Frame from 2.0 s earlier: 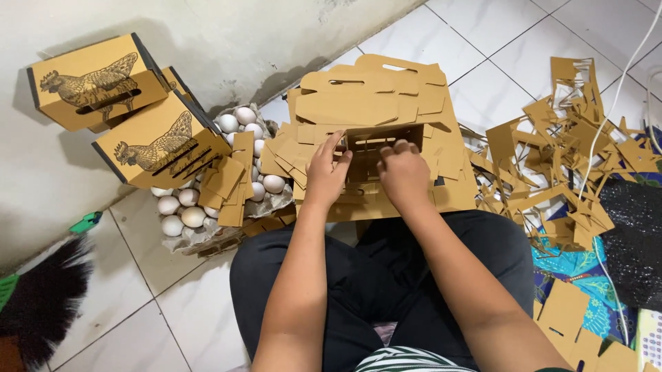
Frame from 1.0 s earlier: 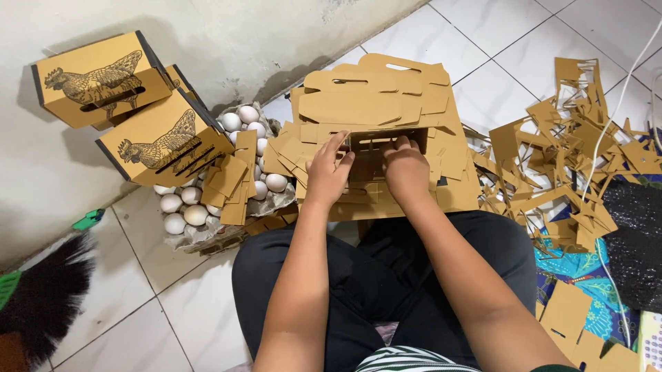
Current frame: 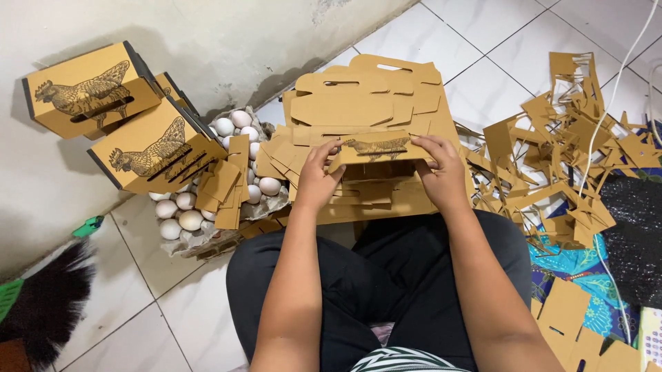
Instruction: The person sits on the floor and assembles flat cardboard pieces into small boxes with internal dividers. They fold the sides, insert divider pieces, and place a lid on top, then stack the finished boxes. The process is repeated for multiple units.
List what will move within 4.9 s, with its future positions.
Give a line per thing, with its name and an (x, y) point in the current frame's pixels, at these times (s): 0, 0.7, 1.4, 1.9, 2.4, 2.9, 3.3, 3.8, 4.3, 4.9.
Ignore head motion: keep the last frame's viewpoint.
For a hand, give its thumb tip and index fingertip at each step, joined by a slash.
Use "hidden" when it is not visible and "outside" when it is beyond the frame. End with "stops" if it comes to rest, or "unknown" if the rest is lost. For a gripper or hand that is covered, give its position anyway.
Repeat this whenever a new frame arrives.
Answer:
left hand: (344, 169)/(341, 143) (353, 209)/(344, 156) (356, 170)/(354, 164) (337, 158)/(339, 148) (349, 157)/(337, 151) (344, 149)/(339, 154) (347, 156)/(329, 146) (344, 169)/(333, 140) (342, 169)/(336, 139) (333, 155)/(334, 134)
right hand: (419, 160)/(414, 140) (437, 181)/(407, 163) (413, 185)/(398, 166) (406, 179)/(416, 142) (400, 158)/(411, 153) (401, 151)/(407, 148) (398, 151)/(420, 139) (398, 156)/(409, 137) (406, 160)/(403, 139) (421, 140)/(409, 143)

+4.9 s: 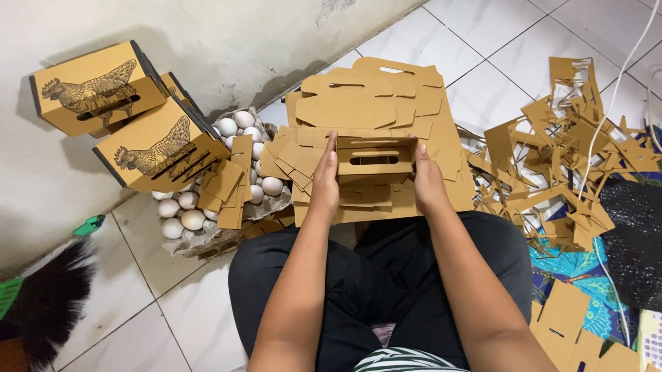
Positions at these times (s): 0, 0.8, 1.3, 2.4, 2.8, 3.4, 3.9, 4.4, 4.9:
left hand: (332, 153)/(334, 132) (332, 159)/(346, 147) (337, 158)/(344, 153) (343, 166)/(331, 142) (350, 156)/(333, 134) (370, 168)/(344, 140) (378, 189)/(344, 129) (362, 164)/(343, 146) (361, 162)/(346, 150)
right hand: (420, 138)/(408, 141) (422, 155)/(407, 140) (419, 151)/(405, 143) (409, 161)/(410, 143) (411, 151)/(416, 137) (402, 157)/(403, 135) (422, 148)/(418, 133) (401, 154)/(414, 134) (401, 150)/(407, 146)

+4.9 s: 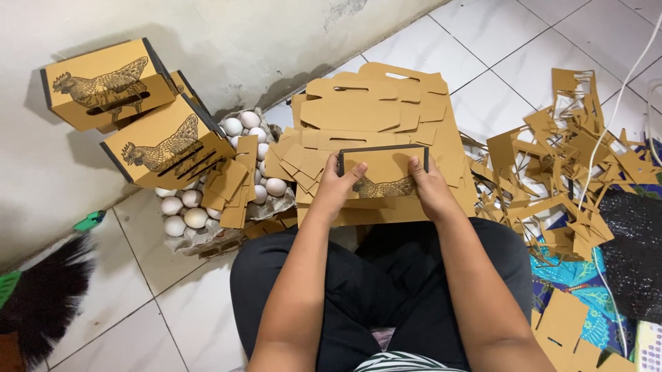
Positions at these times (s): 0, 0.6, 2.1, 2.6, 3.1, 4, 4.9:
chicken-print cardboard box: (384, 173) (382, 182) (373, 159) (368, 152) (253, 118) (143, 107) (124, 112)
left hand: (367, 165)/(352, 153) (350, 154)/(353, 160) (346, 152)/(329, 142) (354, 164)/(320, 142) (194, 181)/(196, 171) (168, 172)/(150, 153) (180, 174)/(167, 154)
right hand: (407, 154)/(412, 150) (416, 149)/(401, 152) (407, 162)/(414, 141) (404, 152)/(411, 144) (299, 119)/(305, 111) (181, 100)/(201, 88) (187, 129)/(151, 126)

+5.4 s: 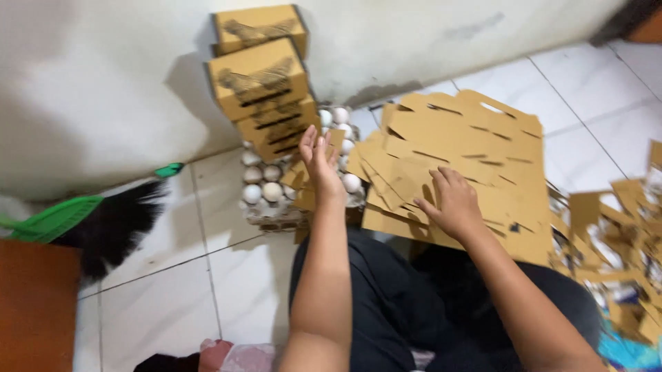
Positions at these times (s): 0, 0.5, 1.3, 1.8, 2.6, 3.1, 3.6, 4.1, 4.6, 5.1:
bunch of cardboard divider strips: (385, 174) (386, 170) (410, 177) (414, 171) (399, 159) (392, 157) (323, 156) stops
flat die-cut cardboard box blank: (431, 159) (431, 159) (431, 159) (431, 159) (431, 159) (431, 159) (431, 159) (431, 159) (472, 166) (480, 162)
left hand: (321, 139)/(311, 127) (394, 200)/(383, 171) (390, 185)/(383, 173) (405, 179)/(391, 179) (406, 169)/(391, 167) (401, 197)/(398, 197) (389, 190)/(379, 181) (401, 196)/(397, 182) (393, 187)/(377, 166) (395, 189)/(387, 168)
right hand: (418, 201)/(433, 173) (462, 216)/(469, 200) (420, 204)/(441, 186) (432, 189)/(436, 184) (423, 171)/(426, 165) (401, 152)/(409, 152) (339, 160)/(345, 161) (437, 184)/(436, 173) (516, 224)/(527, 230) (498, 227)/(506, 231)

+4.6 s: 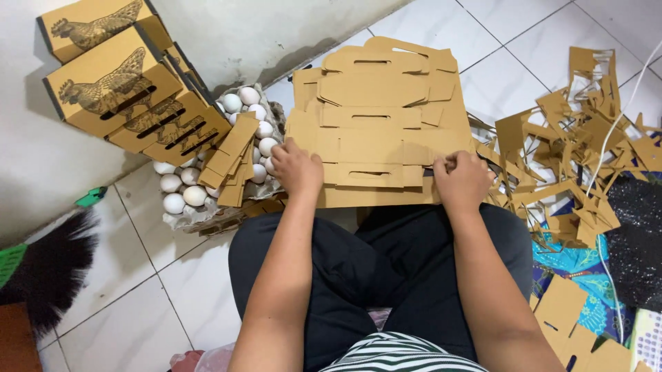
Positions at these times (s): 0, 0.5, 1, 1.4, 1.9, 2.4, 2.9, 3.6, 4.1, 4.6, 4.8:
left hand: (313, 159)/(291, 141) (314, 160)/(299, 141) (345, 191)/(339, 166) (332, 181)/(331, 157) (380, 197)/(384, 168) (379, 195)/(385, 168) (348, 174)/(350, 148) (352, 162)/(352, 169) (351, 167)/(338, 164) (353, 170)/(345, 165) (352, 170)/(345, 162)
right hand: (438, 162)/(449, 164) (423, 170)/(432, 171) (417, 165)/(425, 157) (382, 191)/(402, 158) (382, 190)/(398, 160) (385, 182)/(401, 159) (388, 180)/(412, 156) (417, 165)/(424, 153) (416, 174)/(434, 146) (361, 191)/(353, 160) (367, 198)/(357, 169)

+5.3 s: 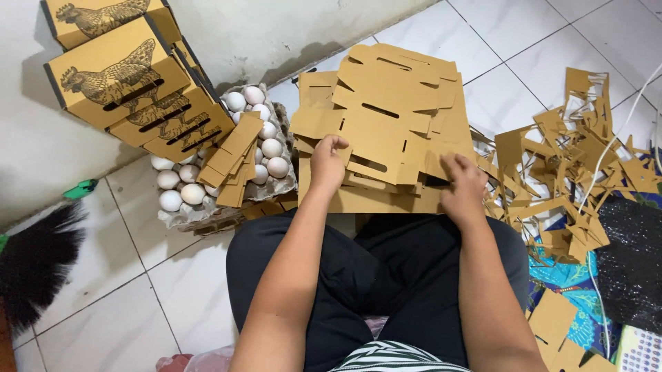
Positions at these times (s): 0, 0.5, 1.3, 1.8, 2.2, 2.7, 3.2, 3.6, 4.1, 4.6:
flat die-cut cardboard box blank: (380, 114) (376, 104) (408, 139) (408, 139) (409, 137) (410, 139) (411, 143) (415, 151) (415, 148) (409, 142)
left hand: (333, 153)/(346, 146) (342, 148)/(320, 131) (350, 152)/(334, 138) (369, 186)/(367, 163) (371, 181)/(367, 173) (366, 182)/(365, 169) (369, 185)/(365, 179) (373, 179)/(363, 177) (371, 178)/(362, 176) (377, 171)/(376, 166)
right hand: (449, 193)/(443, 158) (439, 159)/(434, 158) (381, 205)/(378, 186) (392, 185)/(405, 167) (371, 206)/(372, 177) (393, 206)/(413, 165) (411, 170)/(411, 173) (391, 186)/(385, 163) (394, 188)/(393, 167) (379, 182)/(387, 158)

